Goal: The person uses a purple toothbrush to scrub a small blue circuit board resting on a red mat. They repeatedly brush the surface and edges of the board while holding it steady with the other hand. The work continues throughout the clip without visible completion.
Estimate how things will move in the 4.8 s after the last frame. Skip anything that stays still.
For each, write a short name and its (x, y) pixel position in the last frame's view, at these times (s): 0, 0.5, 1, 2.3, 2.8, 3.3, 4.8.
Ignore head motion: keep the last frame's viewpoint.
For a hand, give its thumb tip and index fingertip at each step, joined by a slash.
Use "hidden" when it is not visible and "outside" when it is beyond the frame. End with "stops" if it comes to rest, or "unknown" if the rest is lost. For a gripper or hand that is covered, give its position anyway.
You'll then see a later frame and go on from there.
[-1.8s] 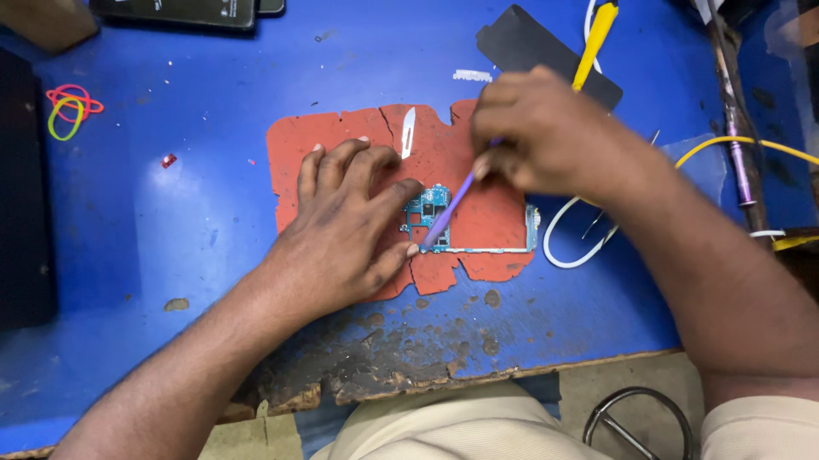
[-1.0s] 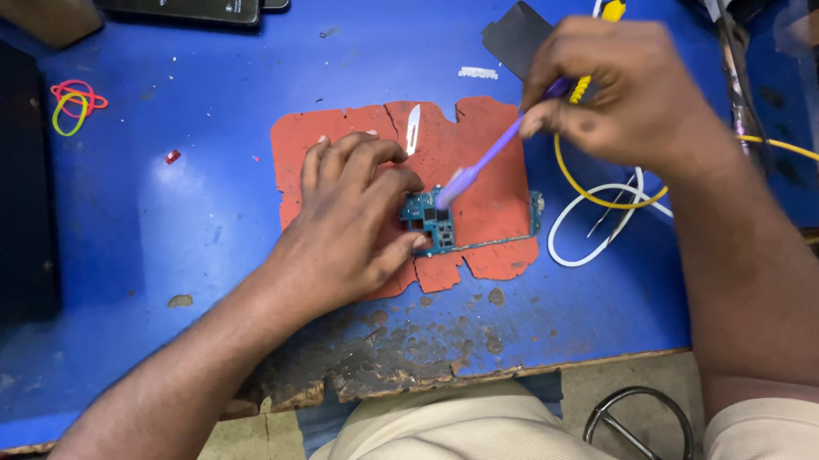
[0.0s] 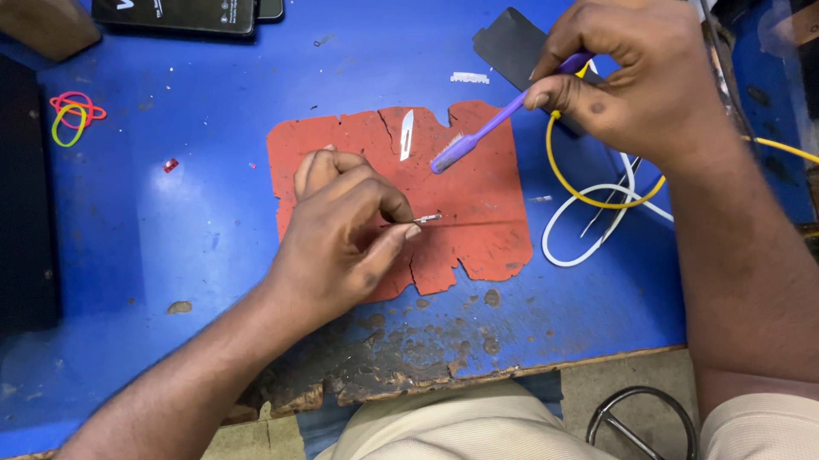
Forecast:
purple toothbrush: (504, 115) (495, 141) (455, 185) (465, 204) (484, 196) (454, 208) (462, 222)
left hand: (409, 234)/(398, 221) (409, 274)/(406, 203) (415, 258)/(389, 189) (409, 256)/(393, 191) (403, 258)/(392, 190) (393, 257)/(390, 189) (391, 260)/(391, 188)
right hand: (523, 99)/(551, 81) (515, 128)/(533, 99) (486, 171)/(483, 147) (508, 207)/(491, 193) (504, 211)/(493, 196) (497, 215)/(484, 195) (495, 233)/(481, 215)

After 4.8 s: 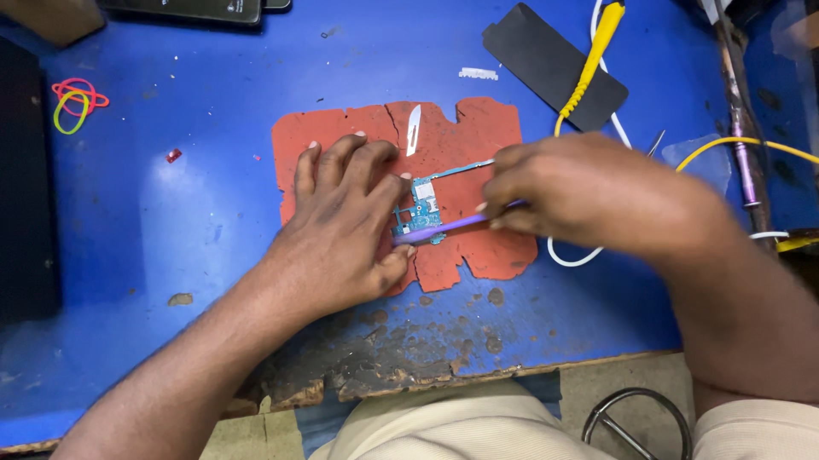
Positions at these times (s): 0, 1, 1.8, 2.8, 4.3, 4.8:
purple toothbrush: (468, 220) (479, 211) (483, 196) (466, 190) (479, 166) (497, 161)
right hand: (501, 232)/(487, 213) (507, 223)/(497, 201) (514, 205)/(503, 185) (502, 196)/(493, 181) (526, 172)/(516, 156) (531, 176)/(523, 159)

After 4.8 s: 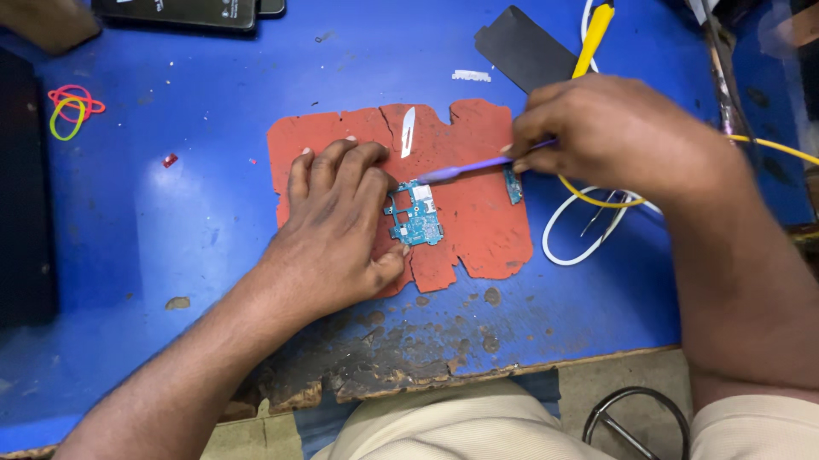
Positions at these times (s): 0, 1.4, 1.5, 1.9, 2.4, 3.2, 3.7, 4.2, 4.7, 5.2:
purple toothbrush: (489, 162) (467, 193) (479, 187) (465, 196) (477, 202) (479, 203) (471, 208) (482, 200) stops
left hand: (390, 252)/(383, 185) (388, 252)/(381, 185) (390, 252)/(382, 184) (389, 253)/(385, 180) (393, 255)/(391, 183) (393, 253)/(394, 194) (385, 255)/(391, 193) (387, 253)/(392, 188) (383, 236)/(392, 189) (384, 225)/(394, 185)
right hand: (523, 177)/(515, 160) (498, 205)/(486, 189) (503, 202)/(491, 186) (504, 203)/(493, 188) (501, 216)/(491, 197) (510, 211)/(501, 193) (507, 219)/(497, 199) (515, 208)/(503, 187) (508, 216)/(498, 196) (510, 212)/(500, 192)

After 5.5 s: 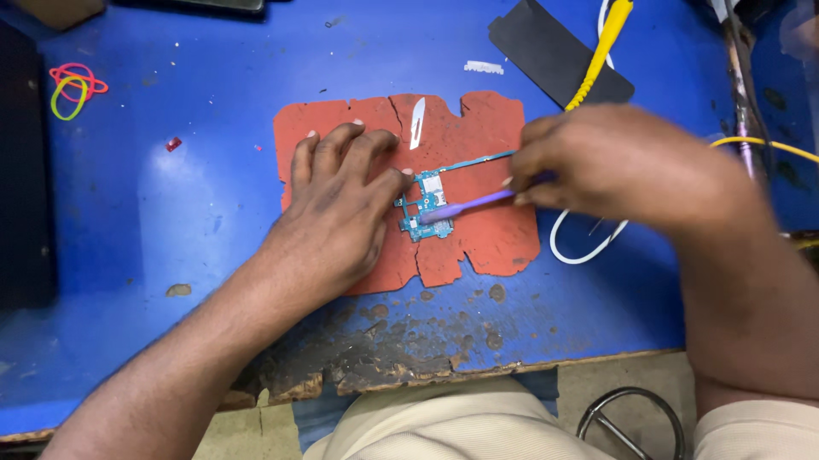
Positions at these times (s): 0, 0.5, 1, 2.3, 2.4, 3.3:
purple toothbrush: (495, 197) (481, 212) (491, 206) (502, 196) (481, 208) (500, 195)
right hand: (525, 209)/(512, 188) (510, 228)/(503, 206) (521, 219)/(510, 197) (524, 211)/(512, 190) (516, 219)/(507, 197) (517, 214)/(505, 191)

